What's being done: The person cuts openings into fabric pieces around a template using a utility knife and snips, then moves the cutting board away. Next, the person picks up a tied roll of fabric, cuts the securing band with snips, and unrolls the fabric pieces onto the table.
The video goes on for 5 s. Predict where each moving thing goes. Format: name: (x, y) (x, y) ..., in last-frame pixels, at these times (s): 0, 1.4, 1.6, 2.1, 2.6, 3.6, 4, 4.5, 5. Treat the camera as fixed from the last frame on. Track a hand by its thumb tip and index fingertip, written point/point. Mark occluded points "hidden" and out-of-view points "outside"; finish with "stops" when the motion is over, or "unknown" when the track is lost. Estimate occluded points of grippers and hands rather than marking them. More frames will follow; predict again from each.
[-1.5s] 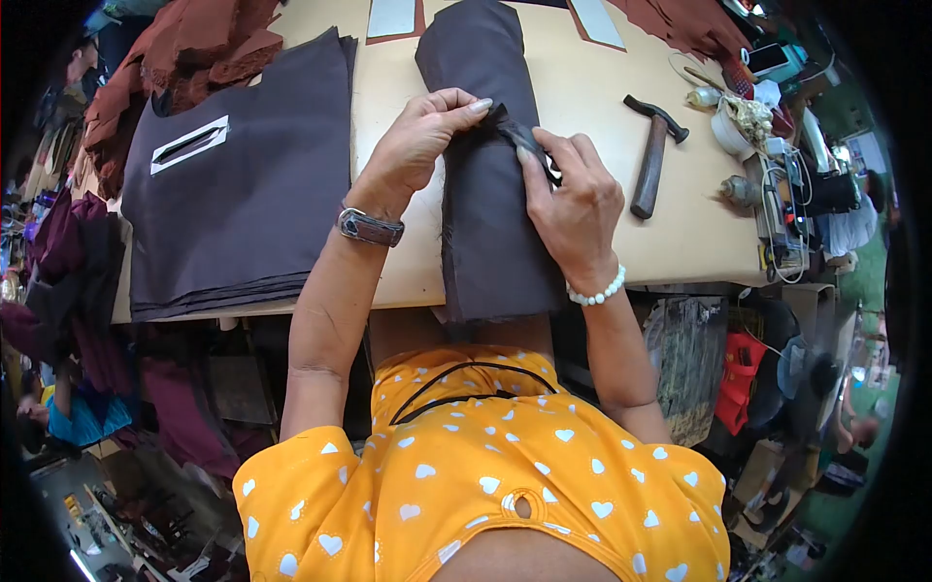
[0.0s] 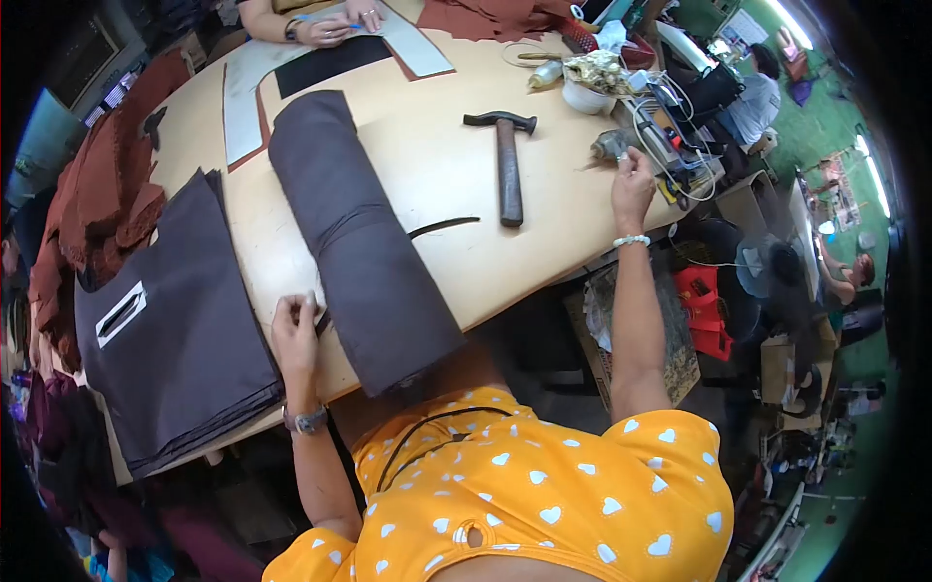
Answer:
roll of dark fabric pieces: (361, 240) (361, 240) (352, 243) (424, 211) (390, 245) (381, 250) (313, 297) (286, 335) (286, 335)
dark fabric tie band: (361, 224) (343, 231) (326, 241) (349, 264) (238, 323) (162, 256) (138, 273) (162, 247) (157, 339)
left hand: (306, 296)/(309, 304) (317, 299)/(343, 318) (313, 303)/(345, 326) (324, 270)/(302, 255) (201, 206)/(216, 254) unknown
right hand: (622, 155)/(629, 150) (350, 268)/(382, 200) (338, 312)/(362, 210) (436, 260)/(453, 181) (434, 274)/(428, 230) (414, 251)/(435, 185) (331, 275)/(308, 202) (66, 214)/(71, 236) (185, 190)/(188, 145)

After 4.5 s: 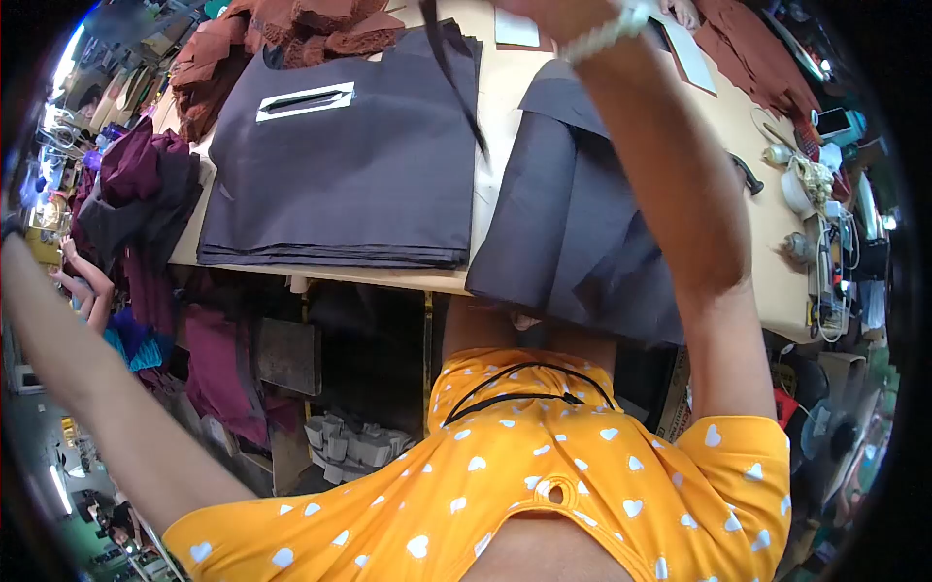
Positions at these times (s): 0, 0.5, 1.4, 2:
roll of dark fabric pieces: (575, 211) (575, 211) (628, 204) (658, 219)
dark fabric tie band: (441, 58) (354, 138) (386, 157) (386, 157)
right hand: outside (456, 34)/(471, 1) (651, 241)/(692, 245) (599, 223)/(615, 191)

